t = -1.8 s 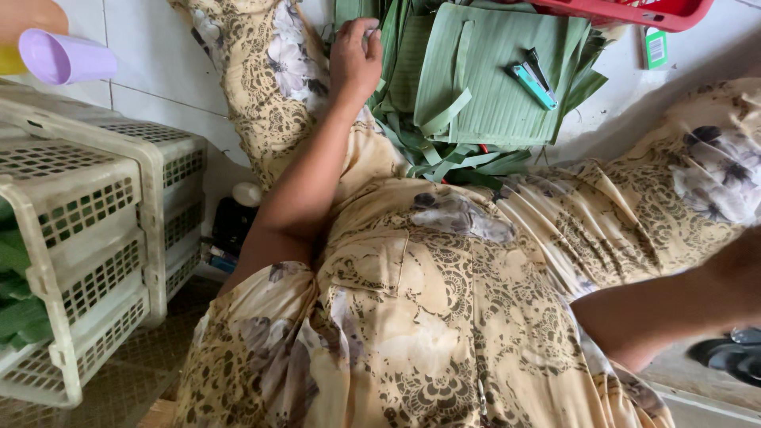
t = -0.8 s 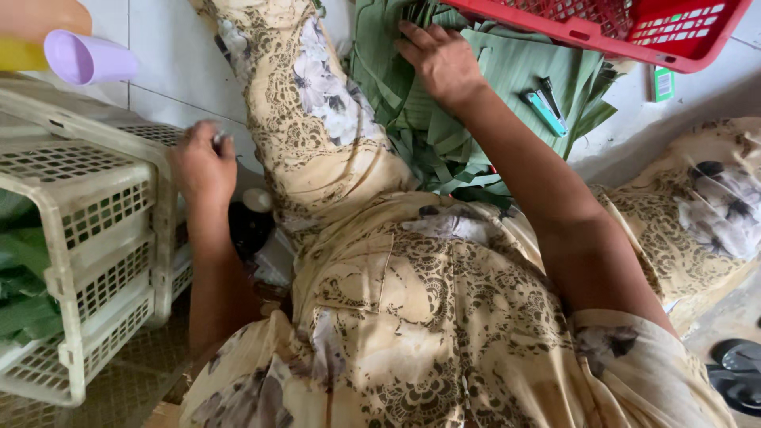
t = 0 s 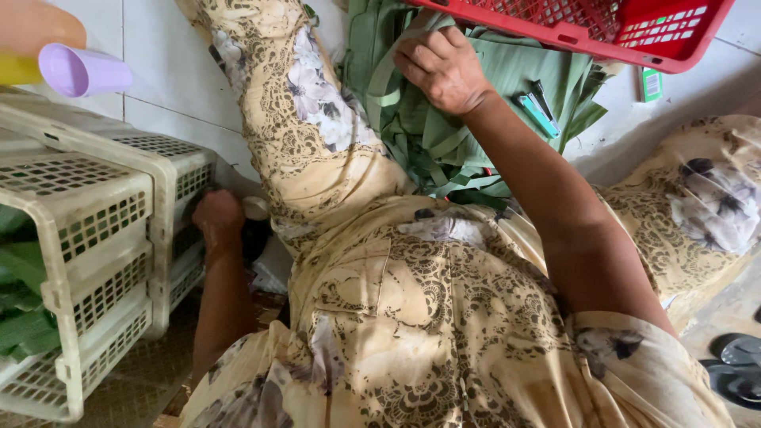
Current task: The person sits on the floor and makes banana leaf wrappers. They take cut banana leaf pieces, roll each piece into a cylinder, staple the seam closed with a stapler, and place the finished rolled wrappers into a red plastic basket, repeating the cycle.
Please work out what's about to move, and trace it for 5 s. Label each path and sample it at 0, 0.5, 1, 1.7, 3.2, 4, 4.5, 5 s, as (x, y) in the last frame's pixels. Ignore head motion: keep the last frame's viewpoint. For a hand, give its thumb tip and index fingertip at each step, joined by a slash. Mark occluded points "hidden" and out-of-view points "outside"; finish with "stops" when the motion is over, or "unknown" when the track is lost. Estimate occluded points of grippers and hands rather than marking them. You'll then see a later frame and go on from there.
narrow banana leaf strip: (398, 57) (436, 49) (337, 100) (382, 60) outside (393, 13) (438, 82) (488, 64)
short tapered banana leaf piece: (420, 92) (420, 92) (422, 59) (434, 85) (390, 21) (404, 39) (449, 38) (492, 107)
left hand: (230, 196)/(228, 201) (386, 99)/(383, 74) (327, 77)/(334, 64) (384, 62)/(386, 50) (379, 48)/(385, 29) (393, 65)/(403, 58) (419, 64)/(434, 63) (450, 101)/(467, 98)
right hand: (416, 79)/(399, 55) (459, 58)/(465, 55) (417, 103)/(405, 89) (456, 96)/(458, 79) (503, 110)/(507, 108) unknown

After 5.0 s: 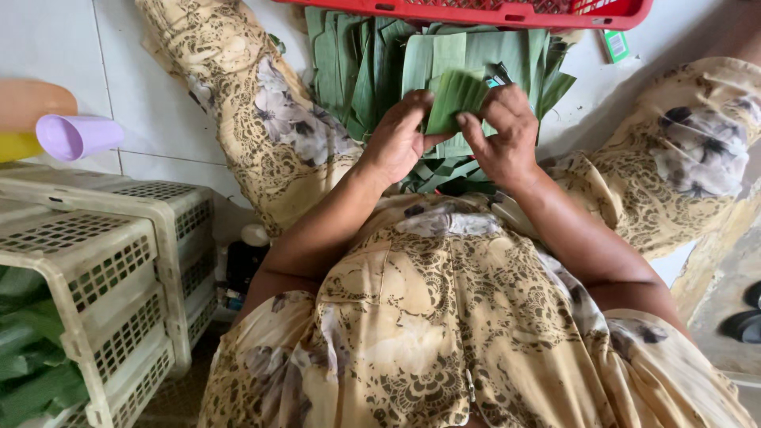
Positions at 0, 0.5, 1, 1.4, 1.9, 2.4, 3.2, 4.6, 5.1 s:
narrow banana leaf strip: (449, 59) (440, 105) (433, 142) (441, 134) (472, 92) (479, 112) hidden hidden hidden
short tapered banana leaf piece: (454, 100) (441, 109) hidden hidden hidden hidden hidden hidden hidden
wide banana leaf wrapper: (482, 59) (482, 59) (482, 59) (482, 59) (459, 102) (456, 107) (464, 114) (442, 156) (438, 181)
left hand: (422, 101)/(437, 95) (431, 111)/(433, 115) (433, 157)/(436, 140) (420, 133)/(417, 124) (409, 83)/(401, 84) (411, 109)/(423, 99) (443, 135)/(443, 115) (449, 162)/(444, 116) (436, 132)/(434, 130)
right hand: (460, 118)/(467, 110) (449, 150)/(450, 128) (445, 159)/(454, 137) (450, 149)/(451, 126) (474, 97)/(484, 79) (484, 121)/(486, 103) (474, 146)/(468, 122) (452, 150)/(453, 140) (442, 138)/(439, 131)

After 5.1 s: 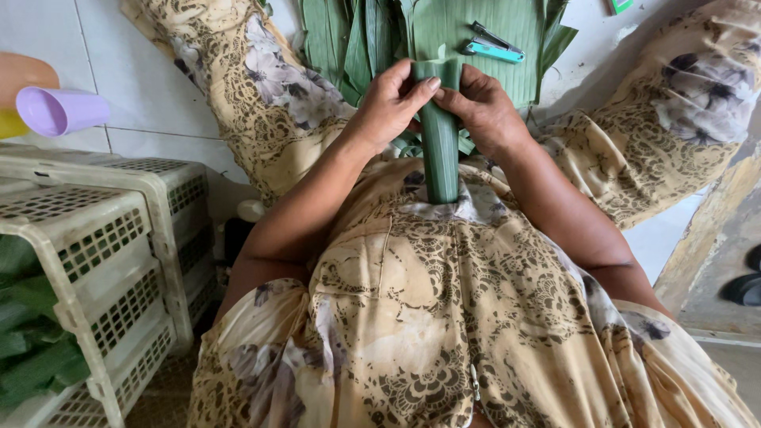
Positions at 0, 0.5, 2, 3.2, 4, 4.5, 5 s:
teal and black stapler: (493, 45) (493, 45) (472, 45) (443, 142) (481, 144) (489, 134) (478, 143)
wide banana leaf wrapper: (440, 131) (439, 149) (416, 121) (400, 164) (440, 102) (442, 156) (443, 168)
left hand: (435, 87)/(433, 86) (436, 104)/(437, 96) (411, 71)/(428, 82) (418, 122)/(417, 124) (453, 116)/(439, 66) (441, 123)/(451, 113) (446, 132)/(452, 126)
right hand: (442, 92)/(439, 86) (459, 104)/(453, 97) (468, 61)/(484, 25) (431, 149)/(440, 119) (457, 140)/(468, 119) (464, 120)/(465, 118) (456, 142)/(463, 128)

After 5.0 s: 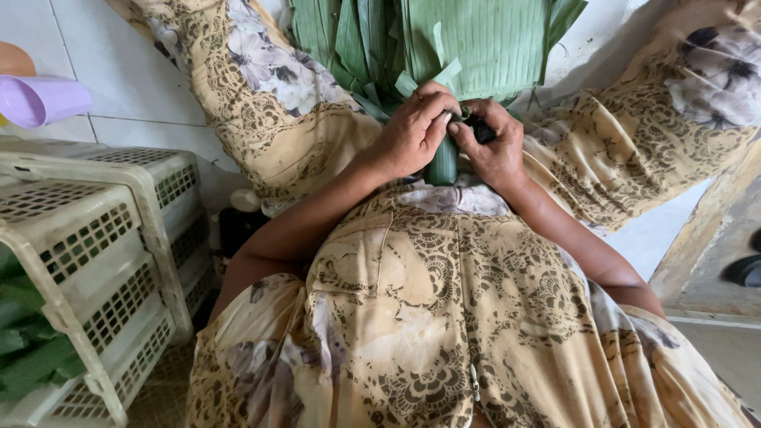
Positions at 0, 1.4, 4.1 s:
teal and black stapler: (479, 128) (457, 134) hidden
wide banana leaf wrapper: (442, 155) (420, 140) hidden
left hand: (446, 116)/(452, 110) (430, 102)/(430, 103) outside
right hand: (456, 127)/(464, 111) (438, 143)/(451, 94) unknown

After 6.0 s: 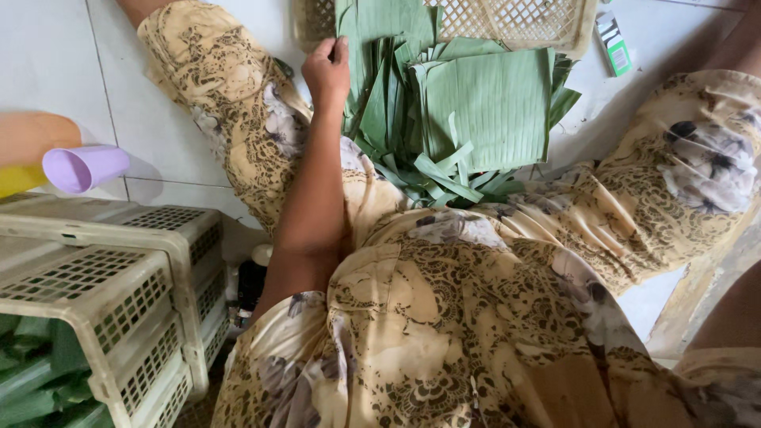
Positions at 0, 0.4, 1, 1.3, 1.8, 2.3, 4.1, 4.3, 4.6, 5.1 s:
teal and black stapler: hidden (483, 43) (434, 70) (445, 64) (451, 63) (472, 94) hidden outside (467, 82) (477, 103)
broad banana leaf piece: (375, 33) (367, 31) (372, 58) (343, 43) (393, 68) (431, 66) (395, 77) (393, 78) (412, 68) (442, 124)
small folded banana leaf packet: hidden hidden hidden hidden hidden hidden hidden outside (418, 93) (444, 106)
left hand: (349, 27)/(340, 29) (325, 36)/(322, 36) (327, 40)/(337, 67) (321, 56)/(333, 37) (389, 88)/(387, 60) (381, 67)/(354, 23) (394, 73)/(404, 68) (390, 75)/(398, 68) (397, 71)/(404, 73) (438, 97)/(441, 94)

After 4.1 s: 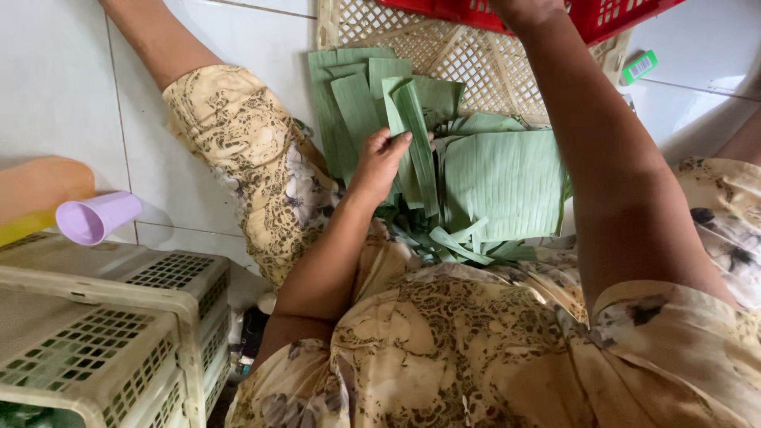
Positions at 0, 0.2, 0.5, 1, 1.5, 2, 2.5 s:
teal and black stapler: hidden (508, 30) (482, 155) (491, 176) (499, 196) (508, 217) (478, 225)
broad banana leaf piece: (411, 143) (409, 140) (429, 135) (455, 194) (465, 182) (471, 191) (445, 216)
small folded banana leaf packet: hidden (466, 27) (433, 157) (459, 178) hidden hidden hidden
left hand: (409, 135)/(420, 130) (405, 134)/(413, 128) (412, 131)/(419, 133) (453, 166)/(456, 161) (458, 192)/(460, 189) (439, 175)/(460, 175) (450, 226)/(441, 213)

